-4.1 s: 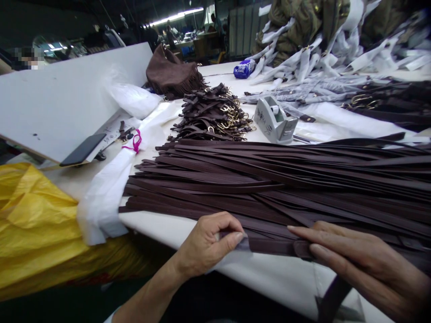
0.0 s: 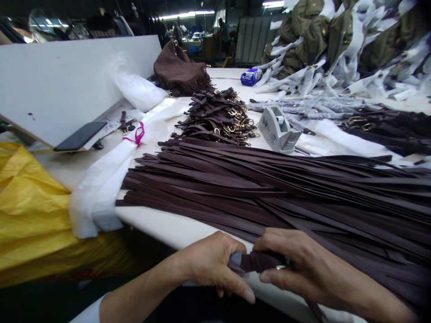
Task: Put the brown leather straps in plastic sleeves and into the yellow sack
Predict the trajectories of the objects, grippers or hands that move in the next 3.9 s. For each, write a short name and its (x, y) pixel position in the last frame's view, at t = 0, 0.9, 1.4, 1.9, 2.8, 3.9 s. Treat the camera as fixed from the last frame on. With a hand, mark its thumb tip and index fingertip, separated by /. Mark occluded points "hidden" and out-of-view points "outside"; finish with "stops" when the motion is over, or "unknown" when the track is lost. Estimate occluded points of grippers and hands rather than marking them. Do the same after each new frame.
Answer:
brown leather strap with buckle: (259, 262) (244, 264) (238, 244) (235, 255) (229, 262) (223, 249)
translucent plastic sleeve: (235, 262) (226, 271) (223, 243) (218, 254) (179, 285) (206, 253)
left hand: (261, 310)/(245, 280) outside/(248, 288) (250, 265)/(231, 236) (233, 264)/(223, 256) (211, 260)/(221, 262) (217, 256)/(207, 257)
right hand: (265, 274)/(259, 266) (267, 260)/(269, 271) (253, 256)/(257, 263) (243, 250)/(255, 271) (271, 267)/(248, 265) (234, 255)/(241, 259)

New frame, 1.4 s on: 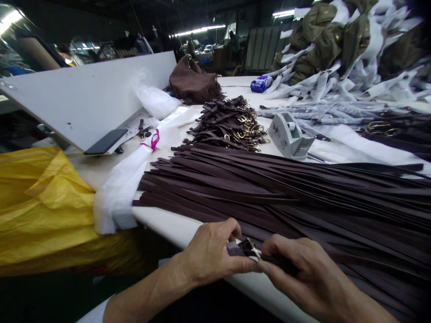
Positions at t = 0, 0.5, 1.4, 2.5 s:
brown leather strap with buckle: (248, 249) (245, 260) (239, 265) (233, 254)
translucent plastic sleeve: (232, 247) (227, 258) (191, 283) (216, 257)
left hand: (259, 271)/(241, 241) (242, 270)/(232, 261) (221, 262)/(230, 266) (226, 260)/(216, 260)
right hand: (263, 262)/(267, 270) (252, 254)/(265, 277) (281, 272)/(258, 270) (243, 260)/(251, 265)

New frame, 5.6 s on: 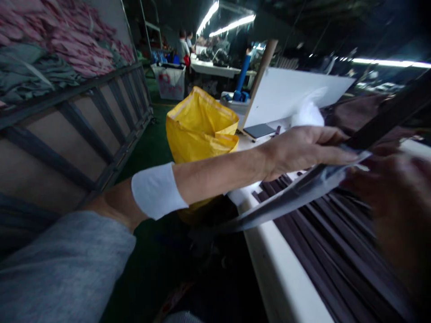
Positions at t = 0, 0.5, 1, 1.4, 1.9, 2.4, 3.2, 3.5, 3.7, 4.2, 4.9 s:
brown leather strap with buckle: (323, 176) outside hidden hidden outside outside (372, 265) (342, 239) (345, 233) (345, 226) (365, 249)
translucent plastic sleeve: (296, 195) (423, 283) hidden outside outside outside (378, 289) (330, 249) (319, 242) (318, 242) (342, 284)
left hand: (338, 150)/(352, 160) (367, 68)/(355, 101) unknown

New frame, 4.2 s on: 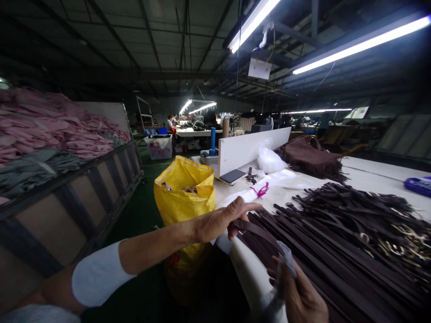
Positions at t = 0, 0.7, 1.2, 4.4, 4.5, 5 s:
brown leather strap with buckle: (277, 248) (281, 260) (273, 264) (270, 310) (269, 320) (258, 306)
translucent plastic sleeve: (284, 272) (273, 293) (278, 287) (275, 318) outside (271, 296)
left hand: (240, 197)/(263, 208) (297, 265)/(314, 263) (271, 248)/(284, 249) outside outside (252, 290)/outside
right hand: (282, 267)/(283, 255) (274, 273)/(262, 297) (278, 315)/(275, 294) outside outside (289, 303)/(274, 273)

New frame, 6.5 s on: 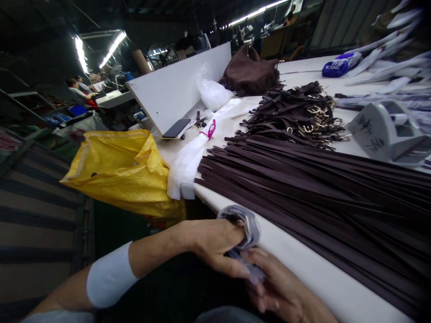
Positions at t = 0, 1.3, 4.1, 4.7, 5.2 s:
brown leather strap with buckle: (244, 229) (304, 220) hidden hidden (298, 196)
translucent plastic sleeve: (248, 231) (305, 216) hidden hidden (300, 195)
small piece of tape: hidden hidden hidden outside (370, 190)
left hand: (243, 277)/(243, 258) (326, 264)/(312, 239) unknown
right hand: (240, 252)/(239, 270) (347, 262)/(339, 241) outside outside (428, 217)/(392, 190)

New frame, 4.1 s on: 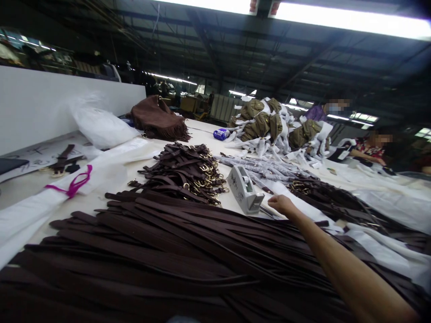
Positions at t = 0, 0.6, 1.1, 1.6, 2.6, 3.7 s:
small piece of tape: hidden (275, 202) (233, 298) outside hidden hidden
right hand: (266, 202)/(267, 202) (274, 203)/(279, 208) outside/(245, 300) outside outside outside

